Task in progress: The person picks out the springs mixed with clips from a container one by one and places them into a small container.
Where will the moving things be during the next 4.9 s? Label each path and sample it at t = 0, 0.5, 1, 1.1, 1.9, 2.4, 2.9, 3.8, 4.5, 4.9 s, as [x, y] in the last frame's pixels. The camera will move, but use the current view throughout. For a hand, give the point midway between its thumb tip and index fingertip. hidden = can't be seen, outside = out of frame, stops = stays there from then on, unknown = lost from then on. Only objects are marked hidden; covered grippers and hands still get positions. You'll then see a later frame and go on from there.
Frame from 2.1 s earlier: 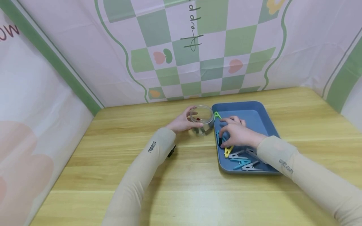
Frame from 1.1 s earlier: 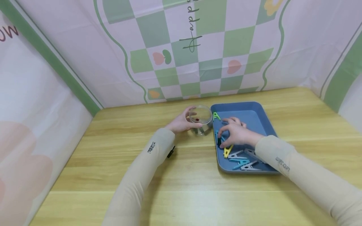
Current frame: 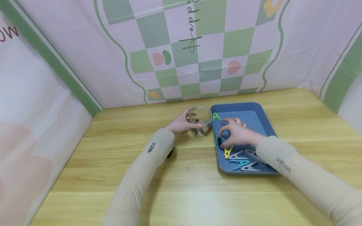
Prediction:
small black spring: [219, 142] [220, 140] [220, 139] [219, 138] [220, 134] [220, 129] [219, 127] [215, 120] [210, 115] [208, 113]
right hand: [227, 143] [228, 141] [227, 139] [227, 139] [227, 134] [227, 130] [227, 127] [223, 120] [218, 115] [215, 113]

